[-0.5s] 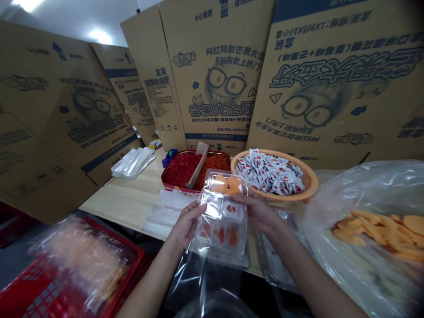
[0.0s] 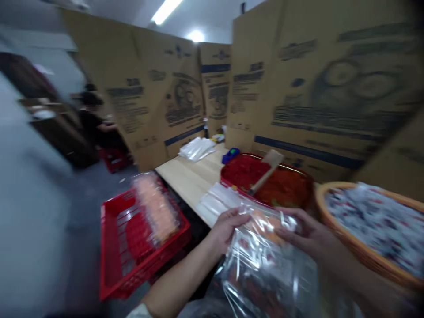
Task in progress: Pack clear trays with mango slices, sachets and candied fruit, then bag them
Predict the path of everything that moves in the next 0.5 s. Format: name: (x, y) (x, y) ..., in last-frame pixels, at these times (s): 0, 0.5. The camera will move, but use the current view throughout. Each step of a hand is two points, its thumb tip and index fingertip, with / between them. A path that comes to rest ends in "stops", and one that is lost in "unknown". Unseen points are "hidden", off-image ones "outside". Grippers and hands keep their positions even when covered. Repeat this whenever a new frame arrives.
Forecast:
clear tray filled with mango slices, sachets and candied fruit: (262, 256) (160, 256)
clear plastic bag: (257, 263) (159, 258)
left hand: (250, 217)/(251, 212) (149, 231)/(156, 226)
right hand: (277, 225)/(273, 211) (173, 231)/(175, 232)

